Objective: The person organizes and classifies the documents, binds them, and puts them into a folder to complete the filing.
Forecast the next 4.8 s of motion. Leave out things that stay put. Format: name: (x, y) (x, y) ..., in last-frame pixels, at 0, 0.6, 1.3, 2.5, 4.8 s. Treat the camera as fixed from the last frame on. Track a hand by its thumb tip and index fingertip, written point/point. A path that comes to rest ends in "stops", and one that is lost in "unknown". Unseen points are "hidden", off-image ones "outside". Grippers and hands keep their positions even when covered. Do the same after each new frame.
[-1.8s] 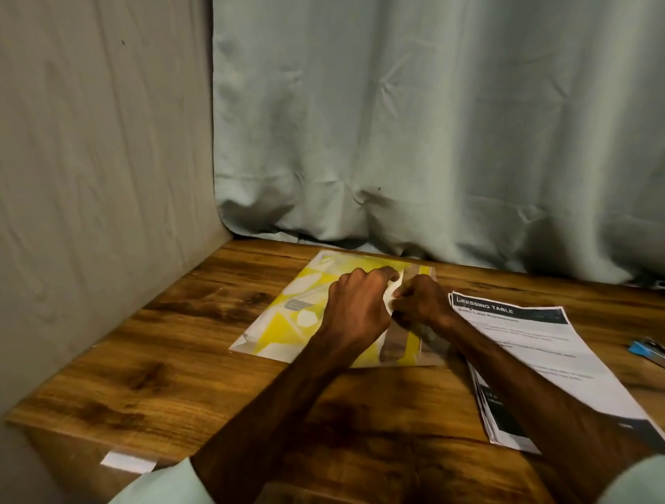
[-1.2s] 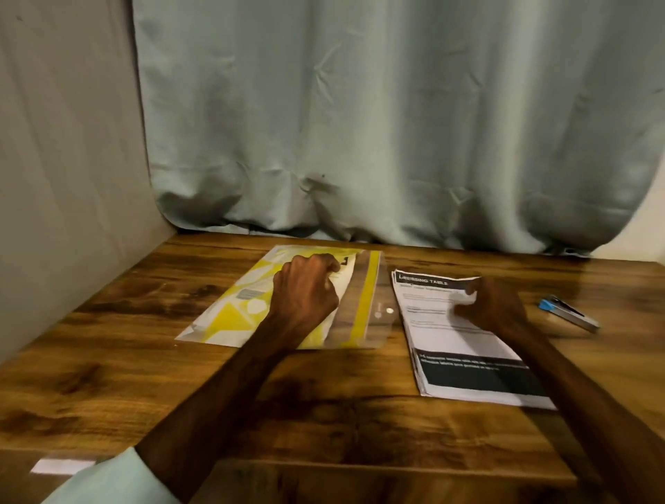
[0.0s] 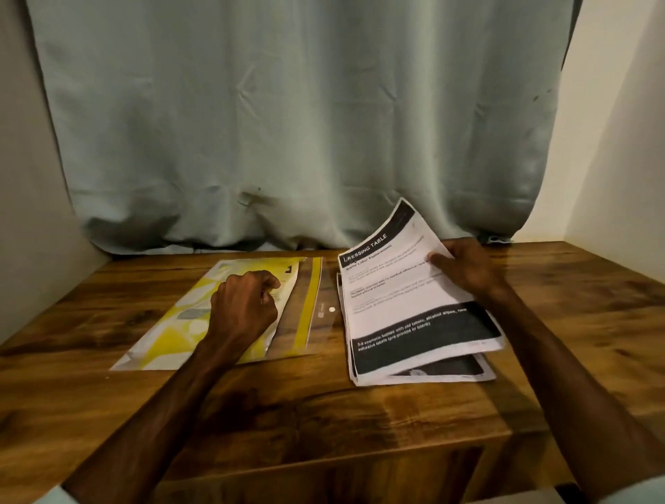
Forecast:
yellow translucent plastic folder: (213, 312) (212, 311) (199, 307) stops
document headed Dressing Table: (410, 296) (397, 263) (321, 284) (279, 296) (257, 289)
left hand: (265, 294)/(276, 281) (265, 295)/(277, 284) (255, 283)/(265, 265) (258, 288)/(270, 266) (250, 280)/(257, 258)
right hand: (431, 255)/(425, 257) (429, 258)/(427, 258) (347, 268)/(356, 272) (296, 273)/(305, 273) (278, 306)/(267, 303)

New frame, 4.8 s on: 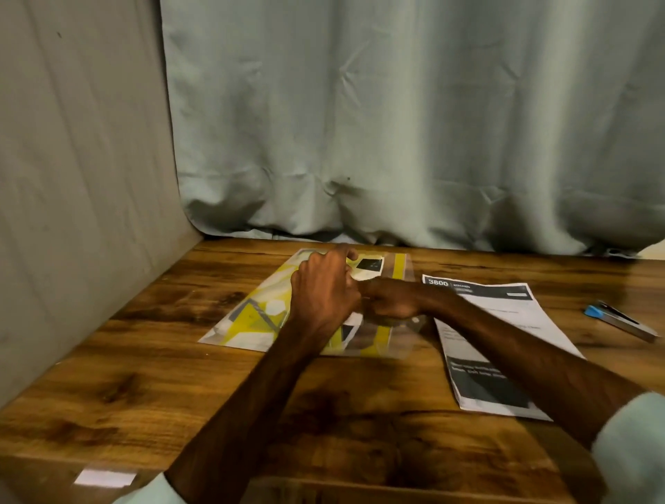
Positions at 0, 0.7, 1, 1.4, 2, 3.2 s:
yellow translucent plastic folder: (291, 300) (303, 303) (306, 304) (304, 303) (296, 302) (292, 304)
document headed 3800: (499, 333) (520, 348) (526, 352) (525, 336) (495, 310) (382, 300)
left hand: (346, 275)/(354, 252) (355, 308)/(367, 298) (356, 307)/(368, 302) (355, 306)/(368, 301) (350, 279)/(357, 262) (355, 281)/(367, 268)
right hand: (367, 305)/(354, 300) (520, 341)/(550, 317) (527, 342)/(537, 308) (550, 302)/(548, 292) (514, 300)/(514, 302) (404, 288)/(399, 281)

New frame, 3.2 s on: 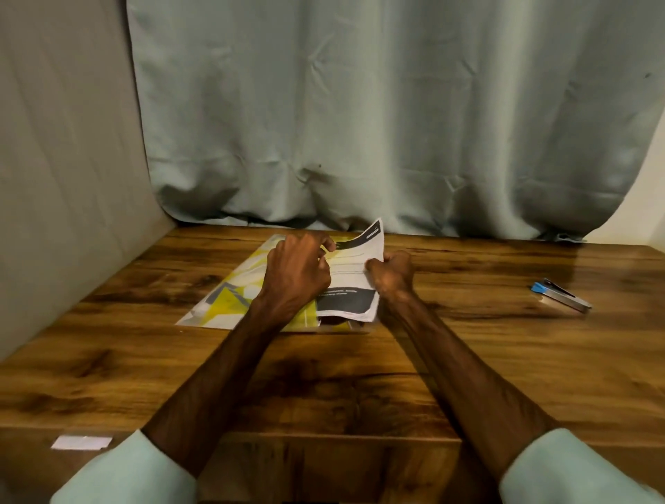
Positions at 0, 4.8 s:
yellow translucent plastic folder: (262, 283) (275, 294)
document headed 3800: (345, 276) (265, 285)
left hand: (321, 260)/(332, 248) (329, 265)/(330, 264)
right hand: (369, 268)/(365, 262) (358, 286)/(357, 286)

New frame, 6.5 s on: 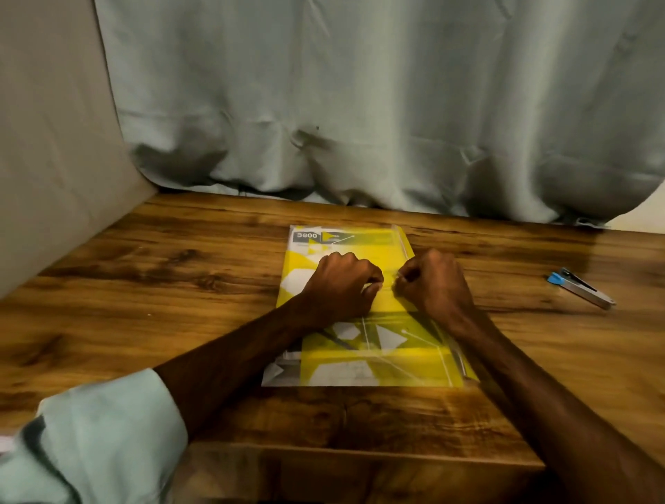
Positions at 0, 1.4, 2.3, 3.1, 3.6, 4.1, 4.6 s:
yellow translucent plastic folder: (359, 310) (353, 292) (183, 252) (174, 285) (148, 293) (154, 287) (154, 287)
document headed 3800: (348, 310) (345, 292) (178, 253) (169, 285) (137, 292) (145, 284) (145, 284)
left hand: (383, 276)/(384, 273) (325, 279)/(300, 248) (126, 246)/(94, 261) (99, 279)/(94, 286) (184, 288)/(183, 272) (442, 303)/(429, 302) (462, 298)/(448, 293)
right hand: (398, 283)/(397, 277) (413, 302)/(441, 320) (224, 258)/(233, 255) (207, 300)/(237, 303) (285, 294)/(285, 308) (534, 292)/(545, 293) (552, 292)/(556, 284)

